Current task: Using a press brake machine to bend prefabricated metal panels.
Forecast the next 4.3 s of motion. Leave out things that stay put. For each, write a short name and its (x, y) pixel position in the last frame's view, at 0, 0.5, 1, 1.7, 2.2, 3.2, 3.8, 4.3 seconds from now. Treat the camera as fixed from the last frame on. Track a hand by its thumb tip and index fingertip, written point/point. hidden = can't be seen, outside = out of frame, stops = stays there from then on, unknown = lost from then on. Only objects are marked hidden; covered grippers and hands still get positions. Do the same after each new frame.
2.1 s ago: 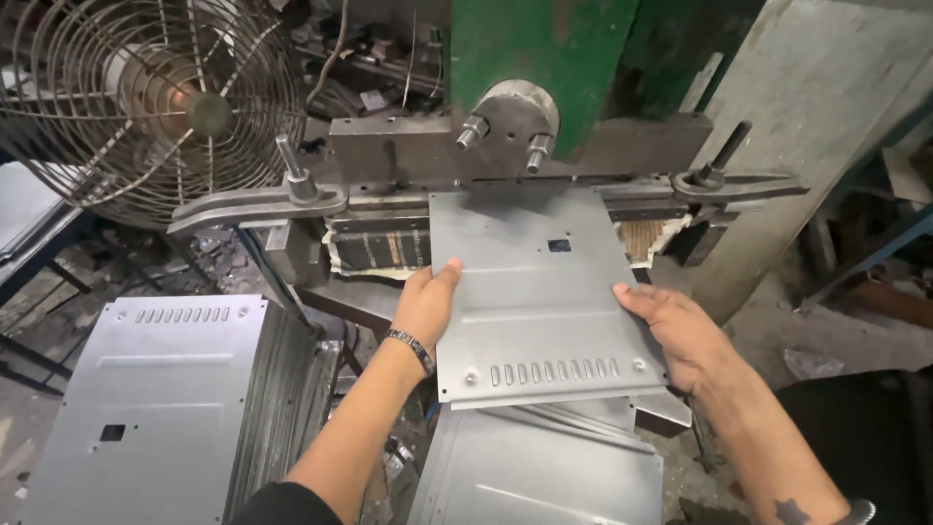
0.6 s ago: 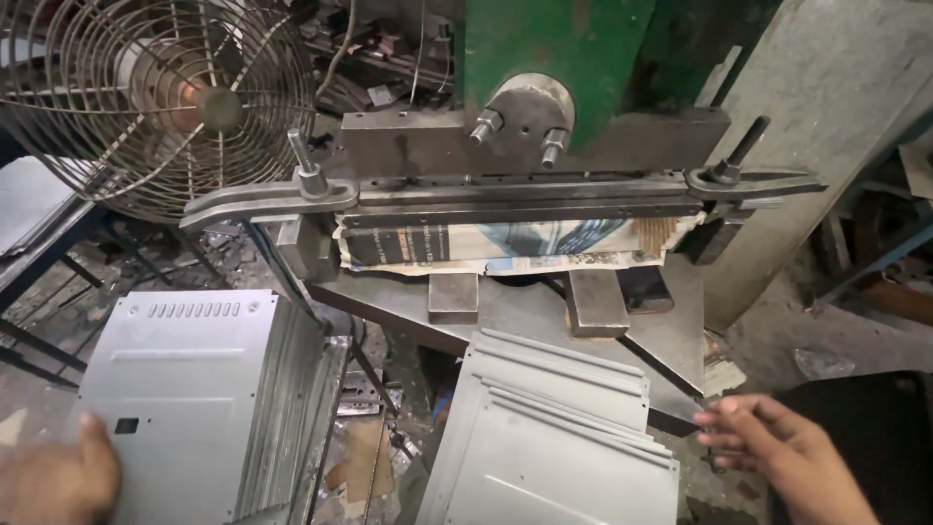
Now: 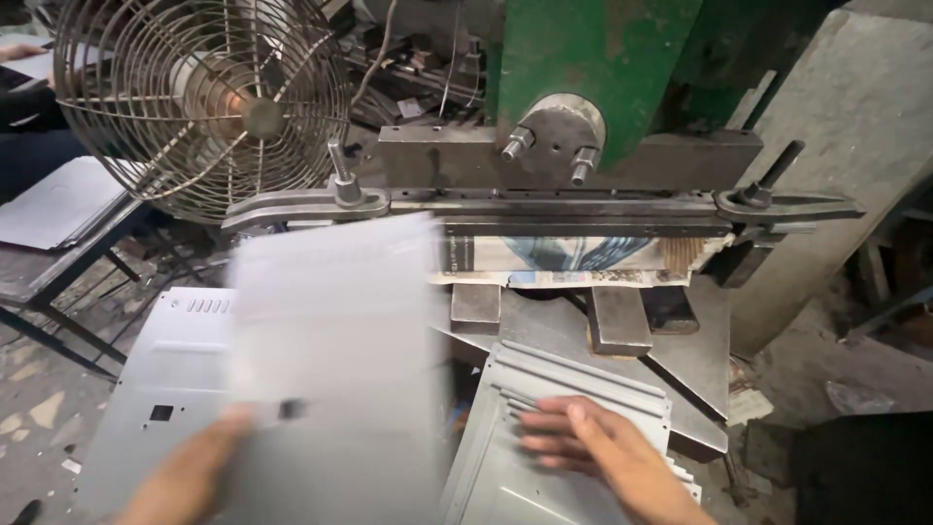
grey vented metal panel: (338, 376) (568, 308) (570, 309) (561, 408) (574, 340) (576, 308) (571, 433) (560, 479)
left hand: (272, 416)/(283, 409) (483, 316)/(495, 332) (484, 317)/(496, 322) (457, 431)/(459, 405) (481, 305)/(489, 303) (488, 263)/(491, 266) (432, 369)/(431, 348) (459, 427)/(457, 416)
right hand: (584, 407)/(549, 408) (645, 308)/(636, 309) (643, 311)/(633, 313) (542, 380)/(538, 295) (642, 292)/(628, 300) (643, 273)/(631, 282) (755, 411)/(747, 415) (622, 484)/(639, 466)

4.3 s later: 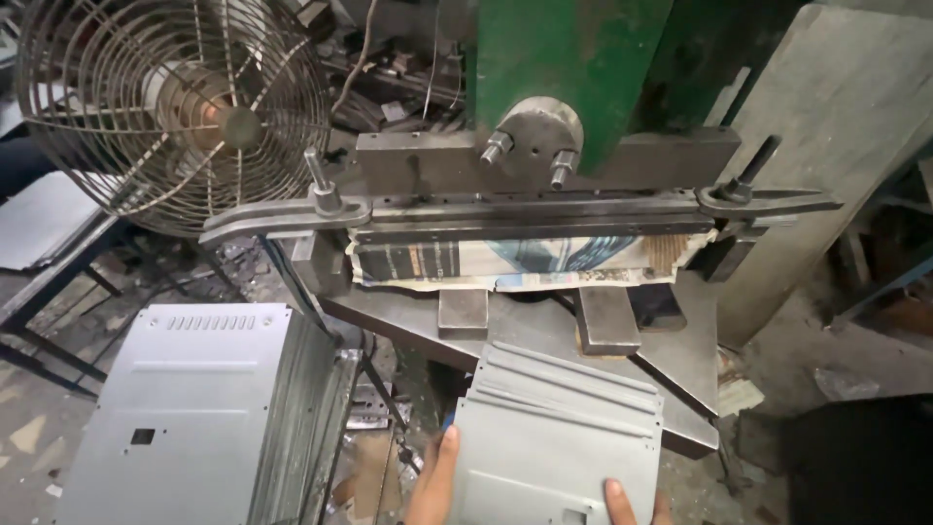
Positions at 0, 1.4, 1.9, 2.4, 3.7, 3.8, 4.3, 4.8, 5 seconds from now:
grey vented metal panel: (182, 413) (182, 413) (182, 413) hidden (559, 313) (558, 310) (523, 449) (558, 317) (552, 312)
left hand: (452, 432)/(450, 421) (448, 465)/(454, 460) (89, 346)/(110, 369) unknown
right hand: (616, 482)/(633, 464) (621, 455)/(636, 464) (654, 439)/(703, 434) (608, 439)/(639, 422) (636, 311)/(634, 317) (635, 311)/(633, 313) (561, 407)/(549, 324) (627, 317)/(613, 327) (625, 305)/(612, 311)

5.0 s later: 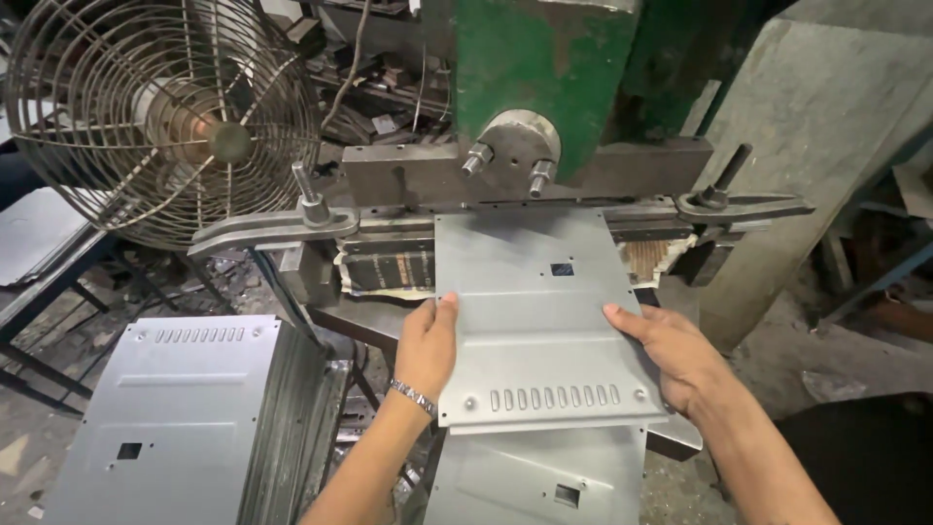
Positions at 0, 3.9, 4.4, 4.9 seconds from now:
grey vented metal panel: (539, 316) (524, 462) stops
grey vented metal panel: (172, 427) hidden (530, 319) (534, 308)

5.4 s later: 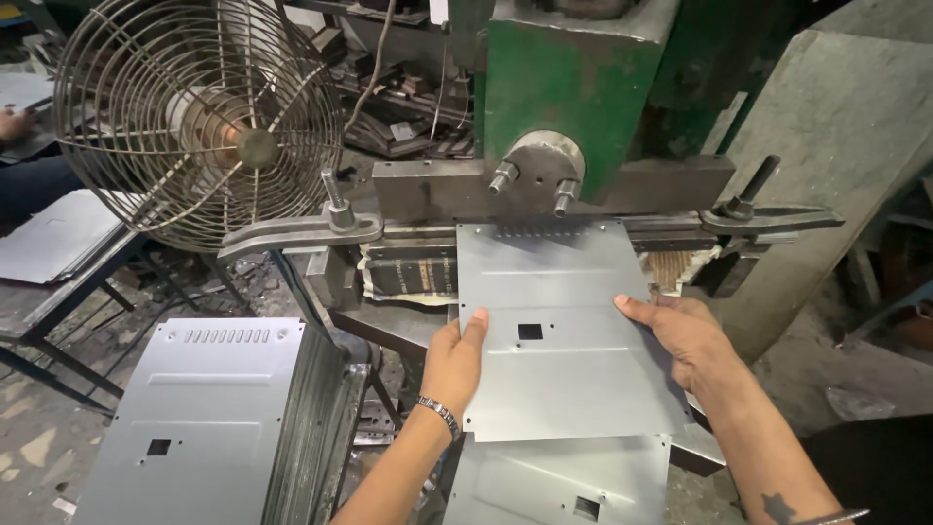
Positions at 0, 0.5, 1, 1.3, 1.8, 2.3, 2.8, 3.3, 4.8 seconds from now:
grey vented metal panel: (561, 324) (562, 371) (537, 399) (556, 318) (562, 322) (561, 327) (553, 428) (562, 467) hidden
bundle of flanged metal panels: hidden hidden hidden hidden hidden hidden hidden (563, 453) (584, 481)
left hand: (481, 312)/(489, 331) (508, 426)/(500, 387) (458, 326)/(399, 276) (482, 291)/(485, 291) (487, 293)/(494, 292) (489, 299)/(491, 299) (457, 411)/(454, 394) (509, 411)/(451, 377) (505, 507)/(470, 451)
right hand: (621, 299)/(623, 309) (545, 323)/(572, 250) (579, 364)/(571, 367) (621, 277)/(610, 286) (622, 278)/(614, 285) (624, 279)/(613, 286) (647, 401)/(658, 386) (622, 486)/(659, 488) unknown

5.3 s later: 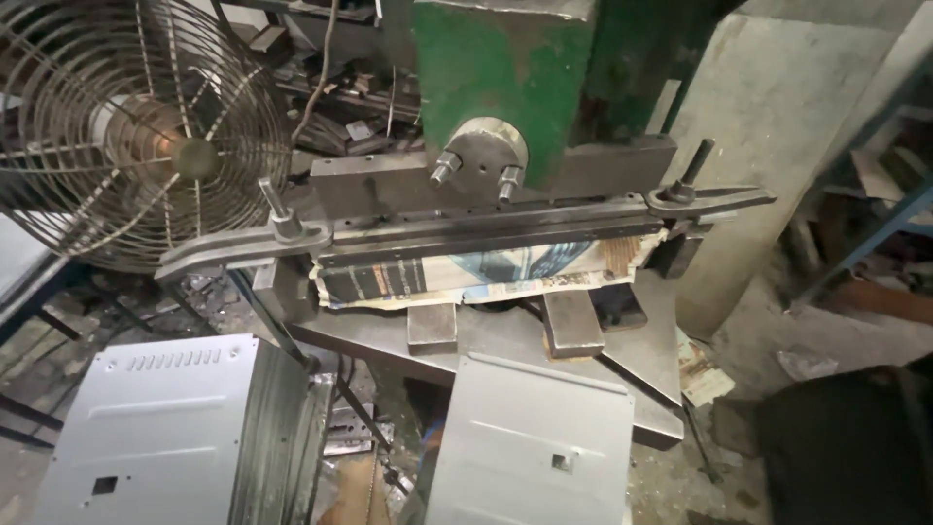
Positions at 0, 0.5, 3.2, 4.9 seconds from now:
bundle of flanged metal panels: (556, 491) (564, 510) hidden hidden

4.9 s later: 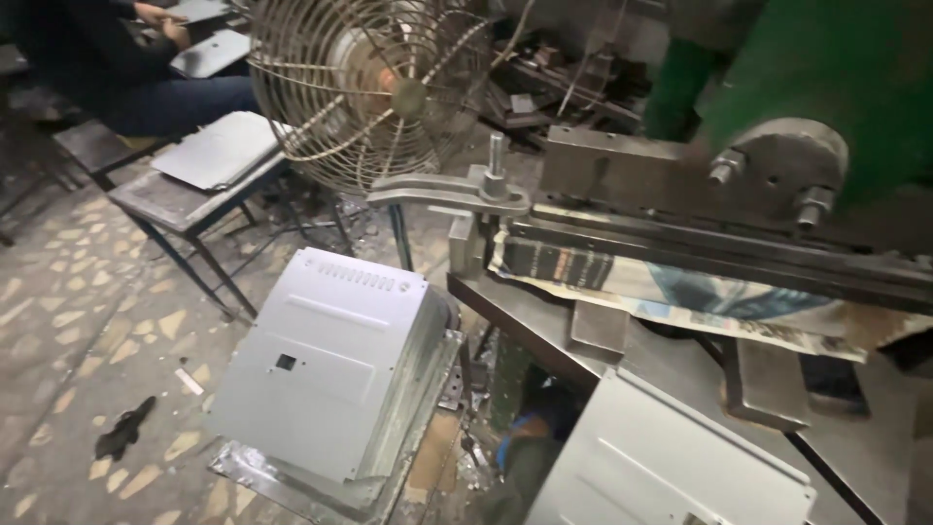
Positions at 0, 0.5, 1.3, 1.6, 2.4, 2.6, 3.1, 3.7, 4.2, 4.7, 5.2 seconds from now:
grey vented metal panel: (321, 357) (329, 373) (615, 371) (728, 352) (719, 353) (721, 353) (698, 408) (717, 364) (715, 344) (715, 350) (700, 399)
left hand: (392, 406)/(388, 390) (259, 344)/(203, 336) (528, 346)/(543, 346) (642, 318)/(642, 334) (640, 316)/(645, 331) (644, 317)/(646, 329) (625, 440)/(616, 395) (646, 303)/(642, 297) (639, 284)/(639, 286) (638, 285)/(636, 289) (587, 326)/(586, 322)

